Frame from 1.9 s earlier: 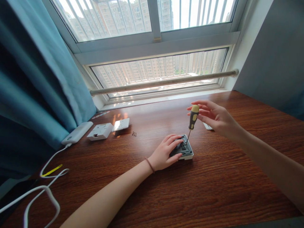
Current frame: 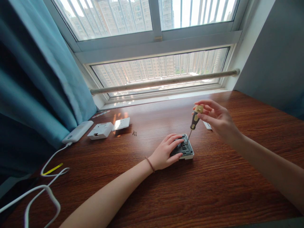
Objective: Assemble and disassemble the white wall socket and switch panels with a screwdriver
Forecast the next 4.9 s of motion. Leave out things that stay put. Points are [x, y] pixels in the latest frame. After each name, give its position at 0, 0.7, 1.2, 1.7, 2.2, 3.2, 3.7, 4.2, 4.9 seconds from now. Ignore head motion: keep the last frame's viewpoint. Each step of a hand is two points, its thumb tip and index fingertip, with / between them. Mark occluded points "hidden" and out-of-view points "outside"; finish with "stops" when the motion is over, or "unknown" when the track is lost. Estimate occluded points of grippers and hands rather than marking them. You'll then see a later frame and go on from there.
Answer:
yellow and grey screwdriver: [194, 124] [199, 118] [211, 156] [209, 158] [209, 157] stops
left hand: [182, 155]/[186, 142] [182, 155]/[186, 142] [185, 147]/[186, 143] [186, 144]/[189, 143] [188, 143]/[188, 144] [188, 140]/[188, 140] [189, 140]/[189, 141] [189, 139]/[188, 140] [174, 127]/[174, 128]
right hand: [198, 116]/[198, 106] [206, 105]/[204, 97] [191, 146]/[194, 141] [189, 151]/[192, 145] [189, 151]/[193, 145] [190, 150]/[190, 139] [190, 150]/[187, 133] stops

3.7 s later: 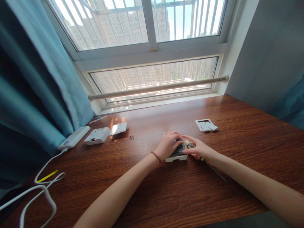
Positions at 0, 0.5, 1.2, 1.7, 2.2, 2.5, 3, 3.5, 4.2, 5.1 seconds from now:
dark grey switch mechanism plate: [177, 149] [176, 149] [172, 146] [171, 147] [171, 147] [171, 147] [171, 146] [172, 146] [174, 148] [172, 147]
white mounting box: [176, 158] [176, 159] [176, 159] [176, 159] [176, 159] [176, 159] [176, 158] [176, 159] [176, 158] [176, 152]
small dark screw: hidden hidden [168, 133] [136, 137] [133, 138] stops
left hand: [183, 142]/[183, 143] [183, 141]/[182, 142] [169, 130]/[169, 131] [139, 133]/[138, 135] [136, 135]/[135, 135] [135, 134]/[134, 136] [136, 135]/[134, 136] [160, 158]/[166, 138] [171, 161]/[167, 139] unknown
right hand: [183, 151]/[182, 136] [183, 151]/[182, 136] [183, 151]/[182, 136] [183, 151]/[182, 136] [183, 151]/[182, 136] [183, 151]/[182, 136] [183, 151]/[182, 136] [183, 151]/[182, 136] [184, 151]/[182, 135] [183, 148]/[182, 143]

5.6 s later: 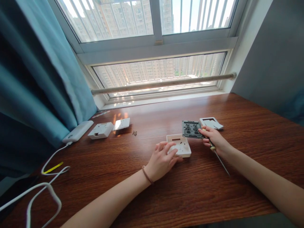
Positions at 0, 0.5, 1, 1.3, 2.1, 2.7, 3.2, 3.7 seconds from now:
yellow and grey screwdriver: [212, 147] [211, 147] [210, 150] [209, 151] [212, 149] [209, 160] [209, 158] [209, 158]
dark grey switch mechanism plate: [192, 129] [193, 130] [189, 136] [188, 137] [191, 135] stops
white mounting box: [180, 146] [164, 129] [156, 130] [159, 131] [169, 138] [179, 145] [182, 144] [180, 142]
left hand: [177, 157]/[178, 153] [161, 140]/[162, 142] [157, 137]/[156, 137] [158, 140]/[158, 139] [163, 145]/[165, 146] [170, 149]/[172, 150] [178, 162]/[167, 136] [175, 155]/[165, 136]
right hand: [198, 129]/[201, 130] [198, 130]/[200, 131] [194, 135]/[197, 136] [193, 136]/[195, 136] [196, 133]/[197, 133] [188, 146]/[189, 149] [189, 141]/[195, 148] [191, 137]/[193, 145]

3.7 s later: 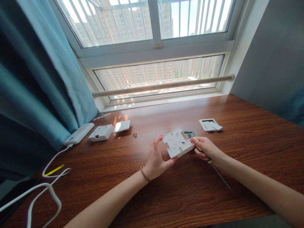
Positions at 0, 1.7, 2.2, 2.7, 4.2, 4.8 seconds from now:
yellow and grey screwdriver: [208, 159] [206, 154] [209, 154] hidden [210, 143] [208, 141]
dark grey switch mechanism plate: [189, 135] [189, 135] [189, 135] [189, 135] [187, 143] [188, 145]
white mounting box: [178, 143] hidden hidden [88, 150] stops
right hand: [190, 138]/[192, 146] [194, 133]/[192, 138] [197, 130]/[197, 138] unknown

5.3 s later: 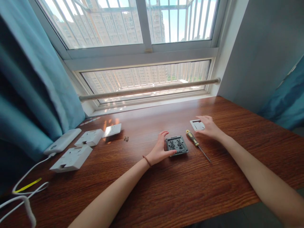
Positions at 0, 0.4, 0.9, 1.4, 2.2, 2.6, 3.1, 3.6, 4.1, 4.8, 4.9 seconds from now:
white switch rocker cover: [199, 127] [201, 127] [177, 141] [173, 145] [172, 145] [172, 145] [173, 145] [173, 146] [173, 148] stops
left hand: [176, 152]/[170, 133] [176, 151]/[170, 133] [170, 140]/[169, 134] [171, 140]/[171, 139] [169, 140]/[165, 135] [172, 143]/[169, 141] [174, 143]/[169, 137] [173, 143]/[175, 141] [173, 144]/[175, 143] [174, 141]/[176, 144] [174, 141]/[175, 145]
right hand: [197, 131]/[196, 119] [200, 131]/[198, 119] [178, 147]/[179, 128] [173, 153]/[173, 135] [176, 147]/[177, 135] [176, 148]/[177, 135] [176, 149]/[178, 133] [176, 151]/[177, 133] [176, 151]/[177, 134] stops

